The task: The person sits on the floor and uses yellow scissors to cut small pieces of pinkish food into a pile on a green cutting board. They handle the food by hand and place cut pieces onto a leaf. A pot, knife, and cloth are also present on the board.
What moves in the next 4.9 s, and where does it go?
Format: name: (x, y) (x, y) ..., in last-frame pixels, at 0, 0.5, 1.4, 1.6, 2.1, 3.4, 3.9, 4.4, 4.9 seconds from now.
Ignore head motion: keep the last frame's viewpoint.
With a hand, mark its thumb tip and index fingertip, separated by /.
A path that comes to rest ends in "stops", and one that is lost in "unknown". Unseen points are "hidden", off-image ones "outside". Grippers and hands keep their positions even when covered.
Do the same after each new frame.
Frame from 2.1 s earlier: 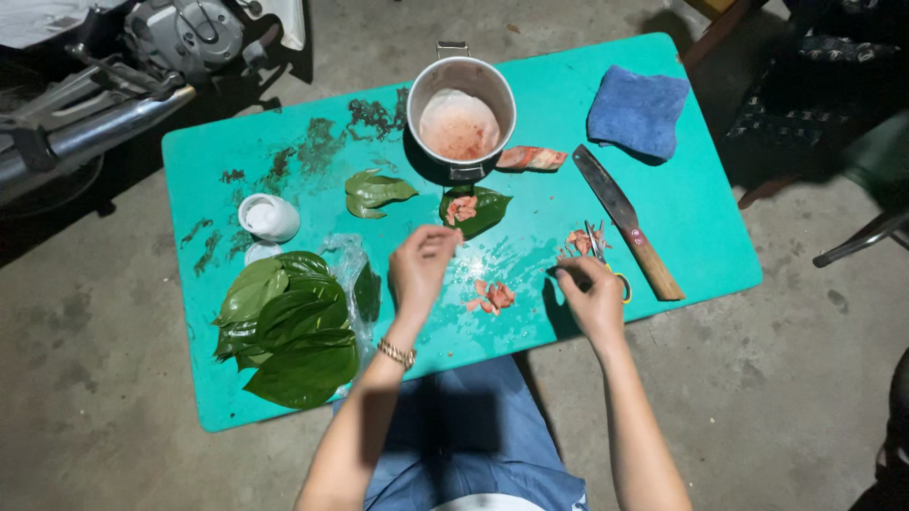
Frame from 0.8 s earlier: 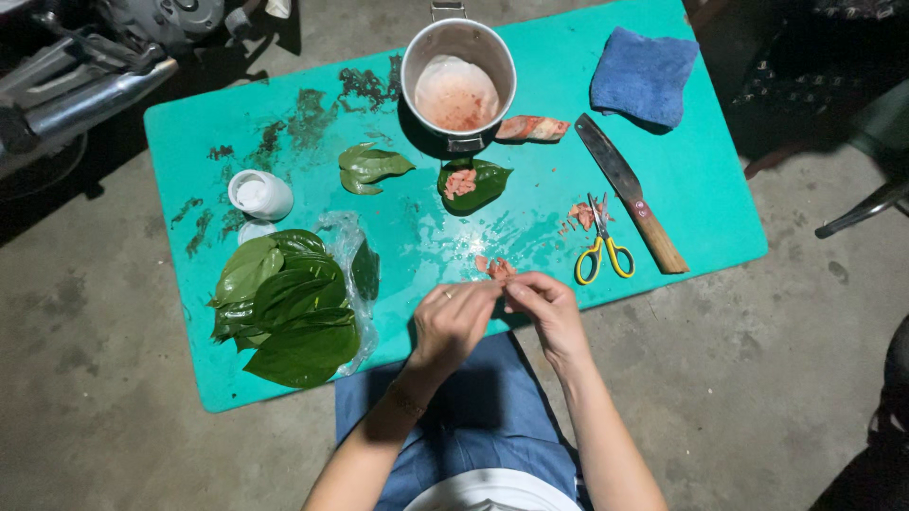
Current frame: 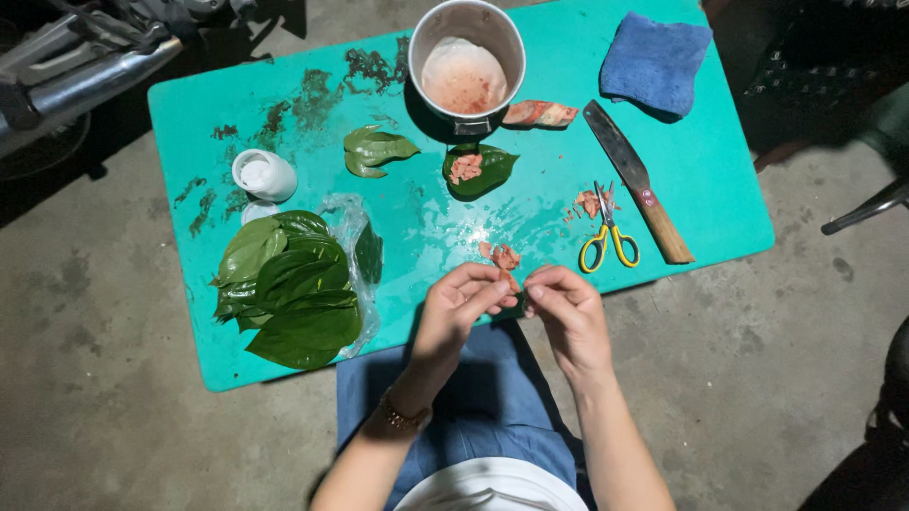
small pinkish food piece: (511, 284) (521, 289) (523, 294) (521, 284) (522, 284) (516, 300) (512, 305) stops
left hand: (501, 287)/(505, 281) (510, 294)/(517, 280) (513, 294)/(520, 288) (513, 290)/(516, 277) (512, 294)/(520, 274) (506, 302)/(515, 291) (503, 305)/(513, 301) (504, 305)/(515, 303) (500, 301)/(501, 290)
right hand: (535, 292)/(531, 287) (536, 292)/(530, 291) (544, 290)/(545, 289) (546, 284)/(544, 281) (538, 290)/(532, 284) (531, 295)/(529, 293) (525, 305)/(521, 305) (534, 298)/(533, 300) (523, 304)/(515, 300)

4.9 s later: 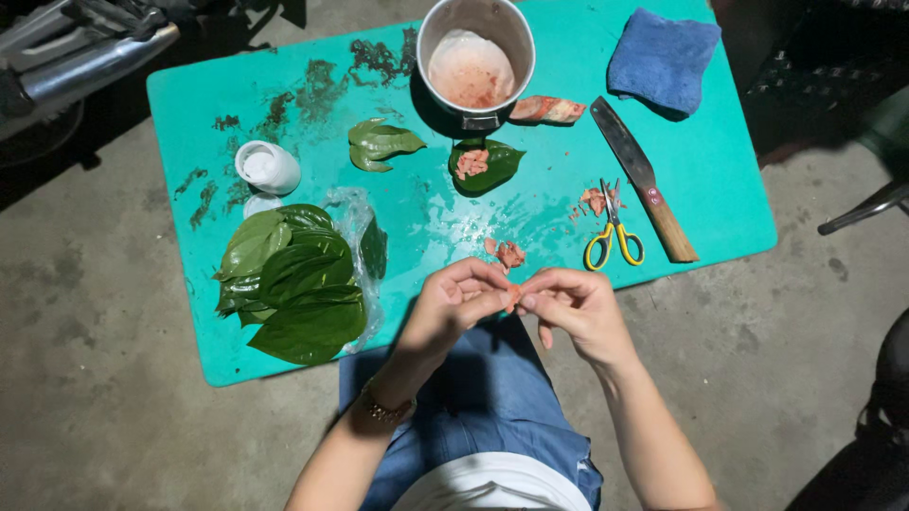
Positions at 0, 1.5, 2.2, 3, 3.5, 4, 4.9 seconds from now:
yellow-handled scissors: (612, 223) (606, 226) (596, 279) (582, 272) (576, 271) (602, 269) (643, 229)
small pinkish food piece: (514, 297) (521, 253) (569, 229) (573, 236) (569, 236) (570, 228) (571, 246)
left hand: (506, 295)/(507, 284) (512, 262)/(513, 252) (557, 236)/(561, 226) (564, 238)/(565, 231) (560, 240)/(560, 233) (560, 234)/(562, 224) (558, 249)/(562, 241)
right hand: (529, 299)/(521, 294) (593, 261)/(628, 250) (578, 310)/(570, 285) (573, 306)/(560, 288) (562, 309)/(563, 297) (588, 279)/(562, 269) (582, 255)/(593, 237)

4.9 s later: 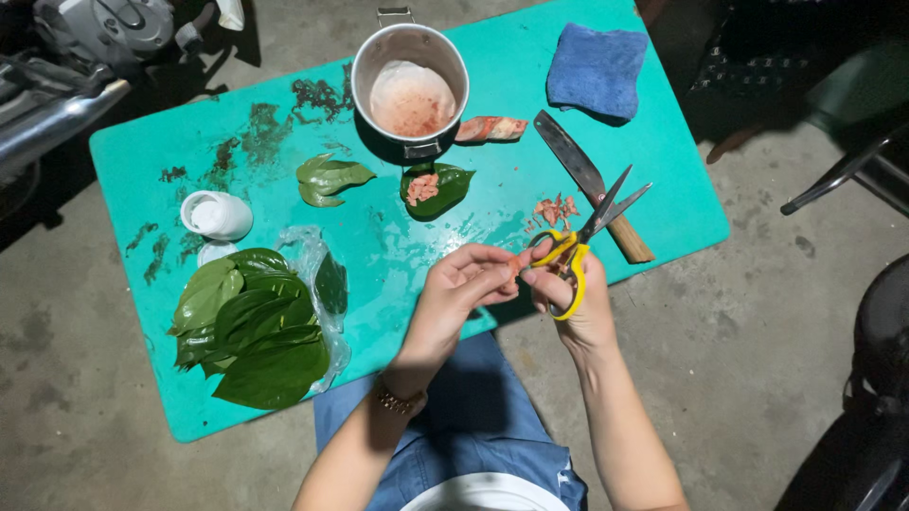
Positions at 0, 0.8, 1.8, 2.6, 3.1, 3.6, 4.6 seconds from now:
yellow-handled scissors: (581, 243) (589, 242) (592, 254) (590, 230) (554, 243) (546, 274) (546, 271)
small pinkish food piece: (517, 265) (519, 269) (523, 274) (504, 260) (505, 256) (419, 191) hidden
left hand: (504, 271)/(509, 262) (506, 274)/(511, 257) (511, 278)/(517, 265) (495, 260)/(496, 251) (488, 254)/(487, 252) (411, 196)/(409, 193) (461, 281)/(458, 263)
right hand: (528, 273)/(538, 254) (543, 265)/(556, 251) (534, 282)/(552, 259) (552, 246)/(566, 235) (515, 263)/(518, 253) (528, 299)/(521, 294) (513, 297)/(514, 283)

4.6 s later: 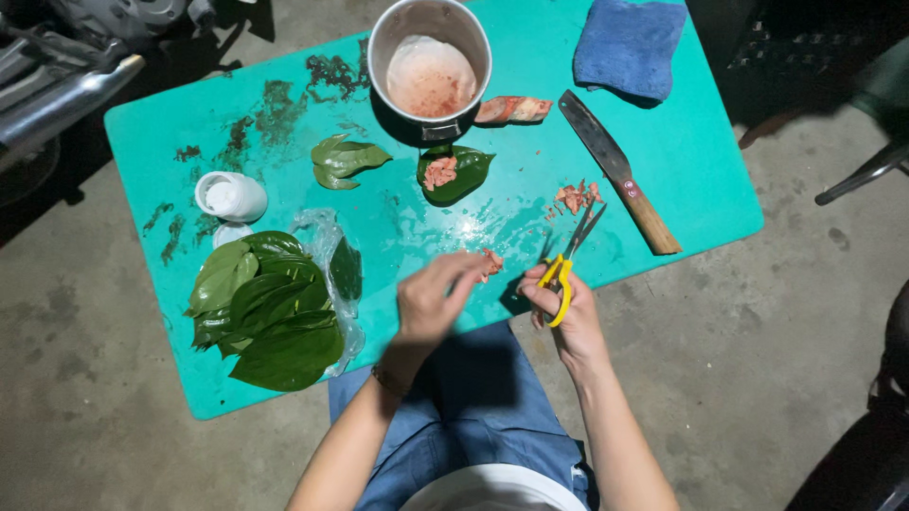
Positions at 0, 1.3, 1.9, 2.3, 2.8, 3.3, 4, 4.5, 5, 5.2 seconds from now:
yellow-handled scissors: (564, 263) (581, 247) (588, 250) (630, 273) (611, 254) (610, 254) (612, 271) (650, 256) (627, 253) (620, 250)
small pinkish food piece: hidden (524, 279) (529, 285) (533, 291) (543, 282) (553, 287) (548, 286) (545, 283) (557, 286) (559, 294)
left hand: (475, 271)/(473, 253) (513, 286)/(519, 273) (511, 290)/(523, 281) (524, 297)/(529, 291) (527, 287)/(533, 272) (529, 287)/(540, 281) (530, 290)/(534, 280) (534, 291)/(538, 279) (538, 290)/(548, 281) (538, 295)/(549, 285)
right hand: (528, 288)/(530, 274) (532, 285)/(539, 260) (536, 291)/(543, 268) (555, 280)/(581, 267) (557, 287)/(570, 265) (559, 296)/(567, 268) (553, 294)/(577, 273) (584, 279)/(607, 260) (566, 293)/(581, 269) (568, 295)/(579, 270)

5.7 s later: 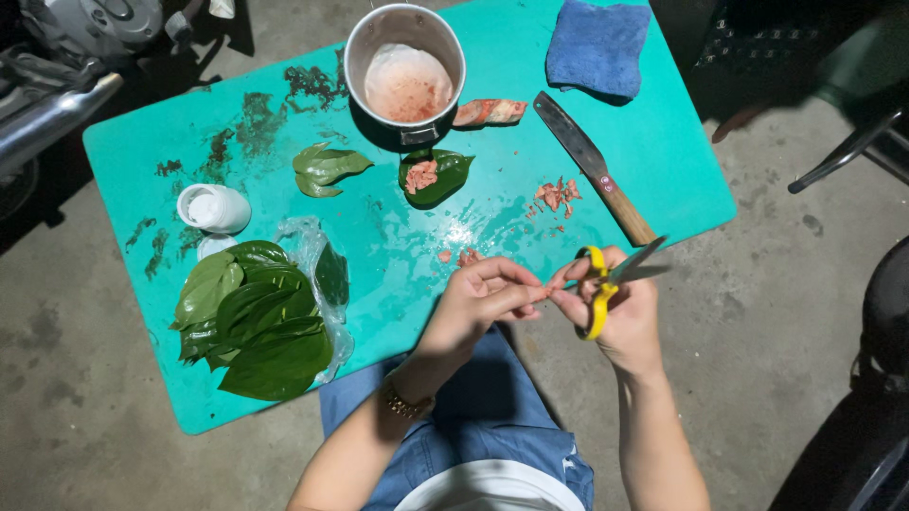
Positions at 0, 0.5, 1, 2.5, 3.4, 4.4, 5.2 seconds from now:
yellow-handled scissors: (609, 280) (611, 285) (605, 228) (557, 265) (551, 259) (554, 265) (609, 290)
small pinkish food piece: (548, 290) (549, 292) (489, 245) hidden hidden hidden hidden
small pinkish food piece: (445, 255) (445, 255) hidden (457, 268) (503, 297) (508, 309) (504, 312)
left hand: (529, 290)/(536, 287) (531, 291)/(536, 287) (482, 250)/(472, 242) (459, 262)/(456, 257) (493, 298)/(494, 289) (500, 307)/(507, 297) (497, 305)/(499, 294)
right hand: (553, 298)/(576, 278) (558, 298)/(579, 280) (574, 246)/(585, 239) (527, 288)/(530, 270) (514, 295)/(515, 271) (521, 307)/(524, 281) (544, 293)/(568, 272)

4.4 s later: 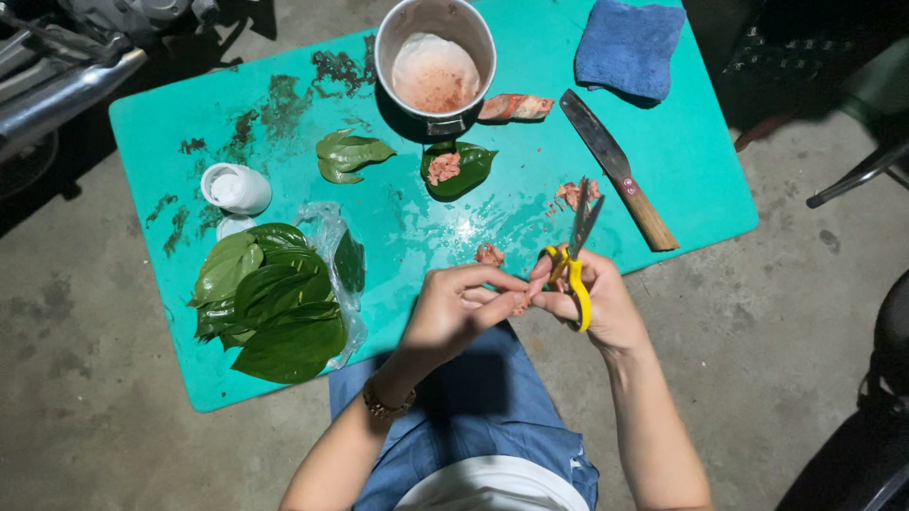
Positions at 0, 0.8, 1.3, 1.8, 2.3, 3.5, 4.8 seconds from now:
yellow-handled scissors: (572, 258) (628, 286) (633, 234) (611, 248) (601, 256) (562, 252) (593, 216)
small pinkish food piece: (524, 299) (520, 303) (513, 271) hidden hidden hidden hidden
small pinkish food piece: hidden hidden hidden (480, 272) (481, 267) (511, 277) (505, 272)
left hand: (516, 298)/(524, 288) (513, 295)/(515, 284) (501, 276)/(500, 270) (451, 203)/(444, 202) (481, 263)/(478, 254) (502, 282)/(501, 270) (497, 277)/(501, 264)
right hand: (536, 299)/(541, 273) (561, 285)/(588, 266) (590, 248)/(607, 236) (571, 268)/(581, 256) (563, 277)/(573, 265) (519, 287)/(528, 265) (553, 236)/(568, 225)

